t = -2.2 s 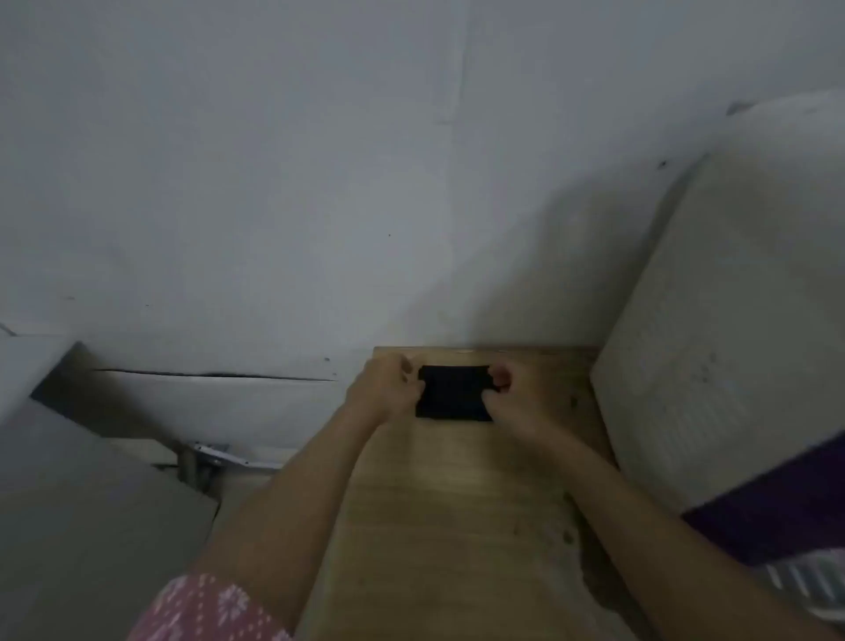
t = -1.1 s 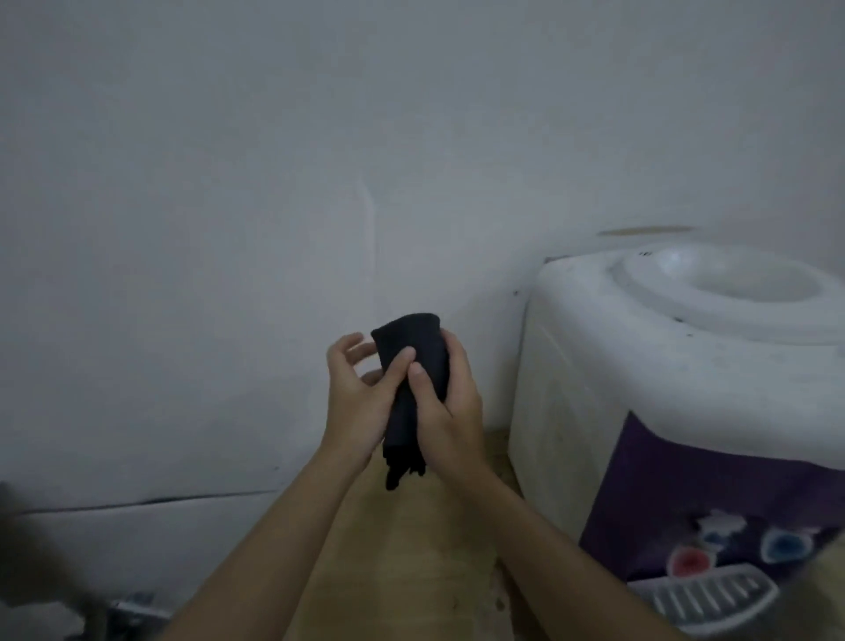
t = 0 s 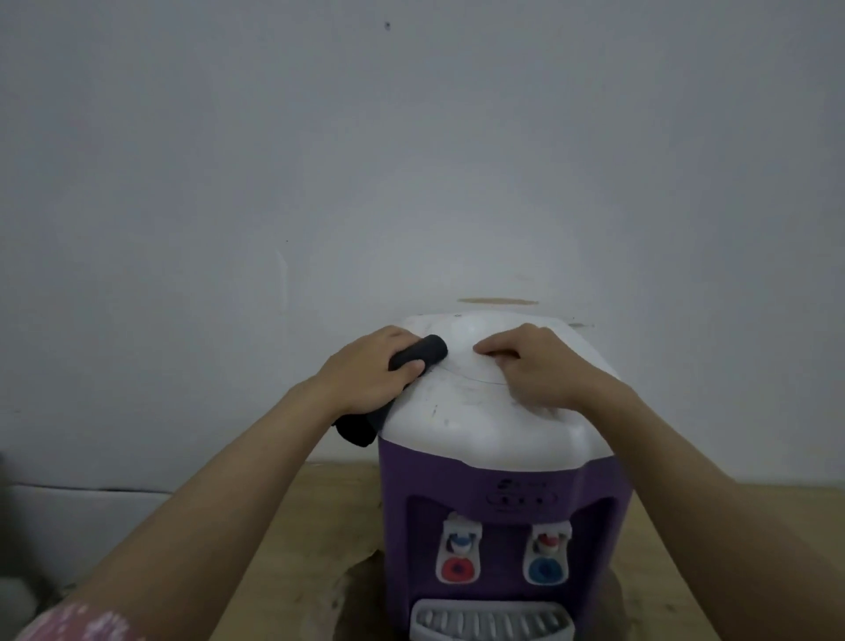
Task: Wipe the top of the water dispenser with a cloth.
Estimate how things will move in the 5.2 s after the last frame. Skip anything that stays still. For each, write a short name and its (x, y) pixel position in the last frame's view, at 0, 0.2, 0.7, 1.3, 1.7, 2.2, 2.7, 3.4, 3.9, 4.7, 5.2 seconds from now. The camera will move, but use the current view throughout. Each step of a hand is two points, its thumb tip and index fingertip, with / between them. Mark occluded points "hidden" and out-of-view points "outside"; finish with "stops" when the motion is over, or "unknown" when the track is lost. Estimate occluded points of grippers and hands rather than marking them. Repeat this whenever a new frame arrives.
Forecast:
black cloth: (403, 363) (434, 386) (462, 403) (422, 377) (425, 392) (415, 390) (429, 402) (399, 362) (397, 355) (404, 383) (422, 401)
left hand: (420, 356)/(430, 344) (456, 387)/(464, 367) (481, 399)/(488, 381) (441, 370)/(436, 358) (440, 392)/(435, 377) (430, 379)/(414, 381) (452, 390)/(446, 372) (418, 334)/(422, 332) (416, 330)/(420, 326) (423, 344)/(416, 350) (438, 356)/(432, 353)
right hand: (502, 351)/(471, 343) (502, 353)/(473, 342) (504, 356)/(476, 342) (518, 355)/(491, 342) (512, 357)/(502, 325) (514, 358)/(504, 324) (509, 351)/(501, 356) (491, 352)/(475, 352) (492, 355)/(475, 354) (544, 366)/(511, 326) (544, 371)/(502, 325)

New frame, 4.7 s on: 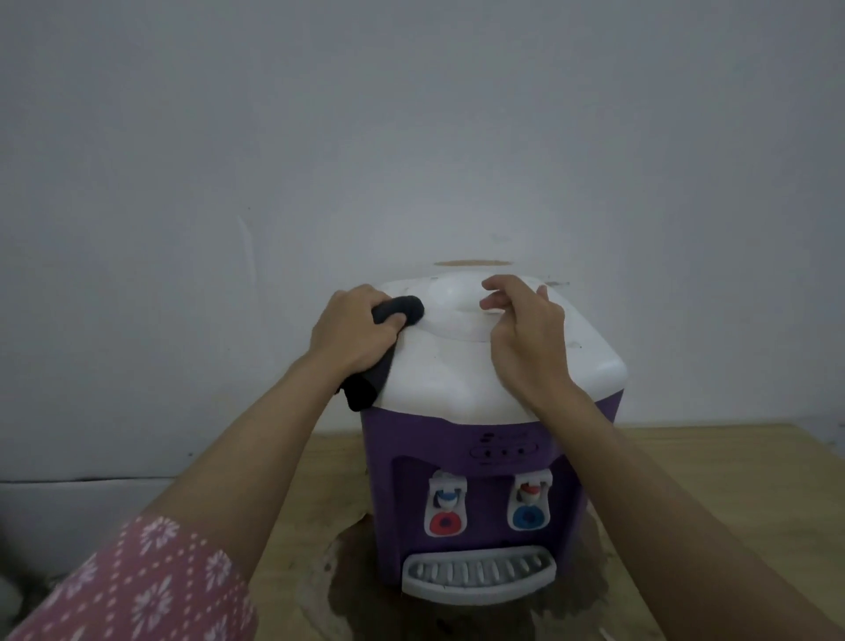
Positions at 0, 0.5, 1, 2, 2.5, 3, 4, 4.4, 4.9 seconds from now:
black cloth: (382, 349) (401, 365) (472, 372) (494, 358) (507, 360) (445, 361) (409, 396) (442, 376) (459, 379)
left hand: (399, 308)/(393, 315) (414, 318)/(408, 316) (485, 303)/(490, 297) (420, 321)/(419, 279) (371, 304)/(361, 280) (314, 298)/(368, 301) (300, 304)/(365, 314) (369, 334)/(372, 313) (355, 335)/(383, 319)
right hand: (522, 322)/(487, 284) (521, 326)/(478, 283) (527, 291)/(492, 253) (468, 355)/(472, 348) (497, 331)/(502, 329) (398, 310)/(399, 303) (357, 405)/(347, 406) (398, 328)/(380, 333) (401, 341)/(383, 344)

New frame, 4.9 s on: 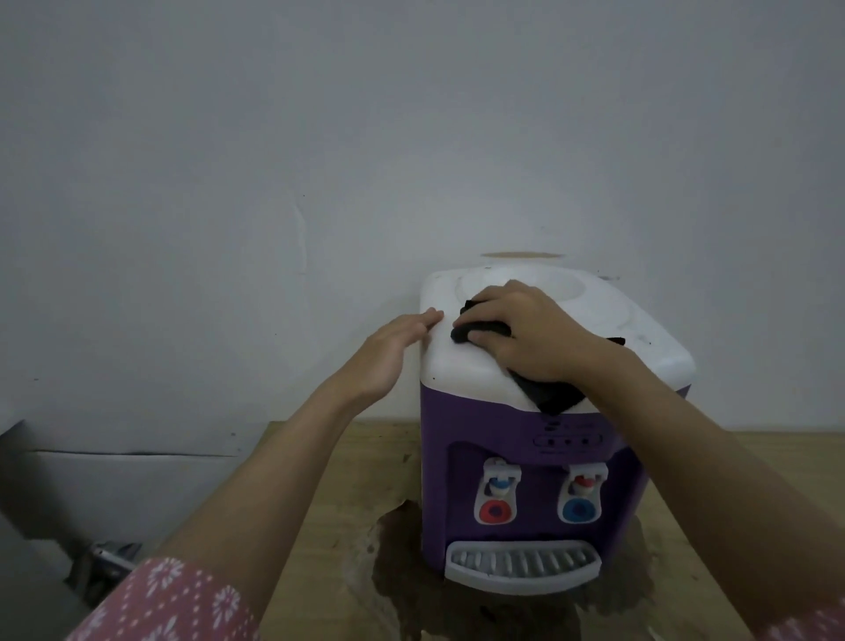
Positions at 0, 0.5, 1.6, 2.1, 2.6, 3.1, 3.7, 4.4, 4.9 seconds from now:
black cloth: (524, 366) (505, 365) (613, 373) (646, 380) (659, 376) (660, 372) (650, 366) (674, 358) (622, 379)
left hand: (420, 319)/(444, 305) (382, 289)/(401, 283) (479, 310)/(492, 297) (495, 301)/(497, 297) (578, 335)/(559, 303) (584, 308)/(570, 295) (570, 304)/(565, 295) (567, 292)/(568, 298) (588, 292)/(574, 299)
right hand: (466, 326)/(447, 328) (443, 317)/(423, 304) (579, 311)/(549, 310) (618, 320)/(594, 320) (651, 311)/(626, 311) (656, 316)/(607, 313) (651, 317)/(612, 307) (673, 311)/(643, 293) (609, 333)/(568, 331)

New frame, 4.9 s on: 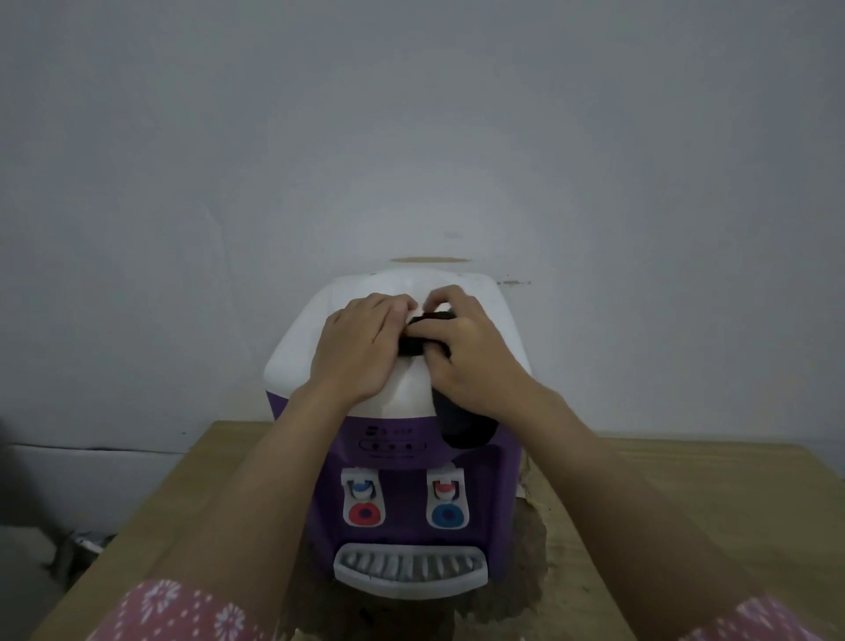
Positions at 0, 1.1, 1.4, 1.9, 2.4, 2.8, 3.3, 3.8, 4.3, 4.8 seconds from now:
black cloth: (445, 385) (489, 296) (472, 287) (484, 292) (499, 299) (493, 300) (468, 291) (462, 287) (450, 286) (446, 277)
left hand: (401, 298)/(417, 304) (471, 287)/(447, 264) (467, 290)/(447, 261) (470, 284)/(448, 263) (472, 288)/(447, 265) (475, 283)/(449, 262) (401, 295)/(376, 252) (397, 288)/(369, 245) (402, 289)/(373, 246) (393, 287)/(373, 246)
right hand: (430, 338)/(398, 336) (477, 262)/(461, 262) (443, 260)/(429, 259) (457, 257)/(444, 255) (475, 260)/(463, 258) (477, 265)/(459, 266) (445, 257)/(428, 264) (436, 253)/(420, 260) (422, 255)/(405, 262) (435, 259)/(408, 260)

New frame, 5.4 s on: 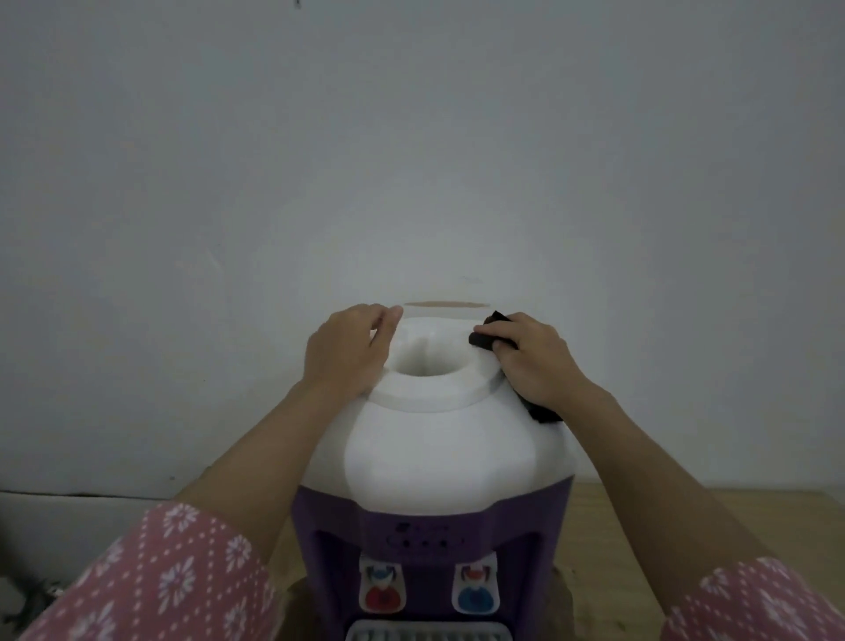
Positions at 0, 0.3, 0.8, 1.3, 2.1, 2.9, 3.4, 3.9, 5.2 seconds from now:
black cloth: (508, 366) (520, 418) (526, 438) (484, 449) (228, 391) (364, 289) (345, 321) (409, 310) (356, 329)
left hand: (391, 301)/(388, 319) (337, 326)/(364, 336) (302, 365)/(343, 360) (273, 353)/(328, 362) (201, 342)/(213, 312) (362, 292)/(380, 254) (329, 326)/(366, 320) (389, 310)/(427, 303) (343, 329)/(378, 318)
right hand: (502, 334)/(471, 321) (513, 382)/(479, 366) (515, 383)/(482, 362) (451, 442)/(430, 427) (211, 325)/(242, 315) (437, 307)/(417, 287) (436, 313)/(414, 294) (452, 306)/(439, 275) (402, 319)/(394, 327)

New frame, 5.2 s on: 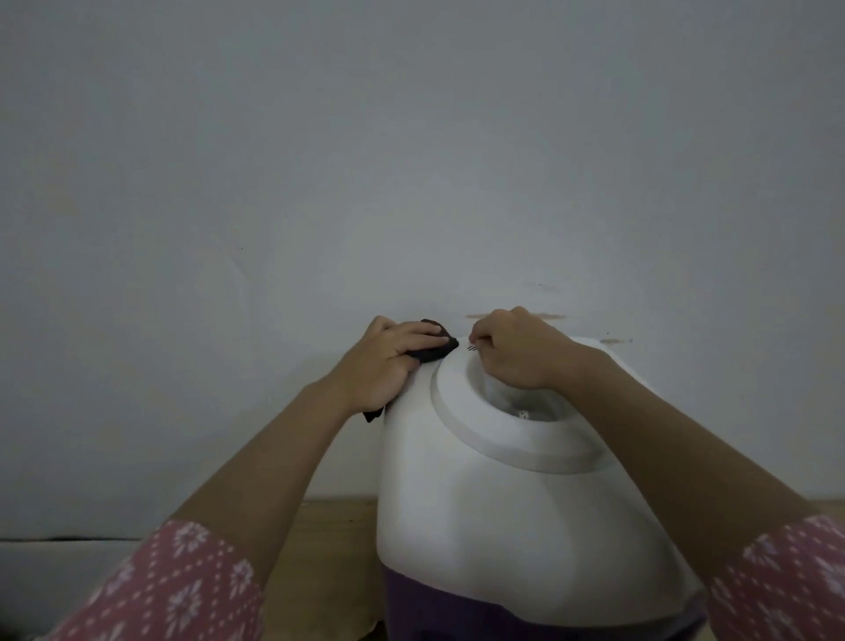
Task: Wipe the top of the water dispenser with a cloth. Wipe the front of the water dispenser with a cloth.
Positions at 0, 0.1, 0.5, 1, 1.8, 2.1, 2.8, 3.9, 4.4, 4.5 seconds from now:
black cloth: (422, 350) (411, 351) (358, 397) (380, 390) (390, 422) (431, 478) (745, 622) (419, 435) (406, 404) (401, 419)
left hand: (407, 352)/(447, 336) (396, 357)/(441, 340) (349, 393)/(393, 390) (379, 377)/(417, 384) (395, 416)/(436, 383) (435, 469)/(479, 440) (735, 570)/(776, 520) (253, 408)/(324, 396) (262, 370)/(321, 365) (264, 369)/(325, 364)
right hand: (485, 340)/(468, 348) (490, 342)/(477, 352) (527, 324)/(502, 320) (557, 321)/(535, 313) (578, 321)/(548, 310) (610, 384)/(567, 363) (785, 586)/(792, 468) (362, 432)/(369, 412) (362, 394)/(369, 392) (348, 411)/(356, 413)

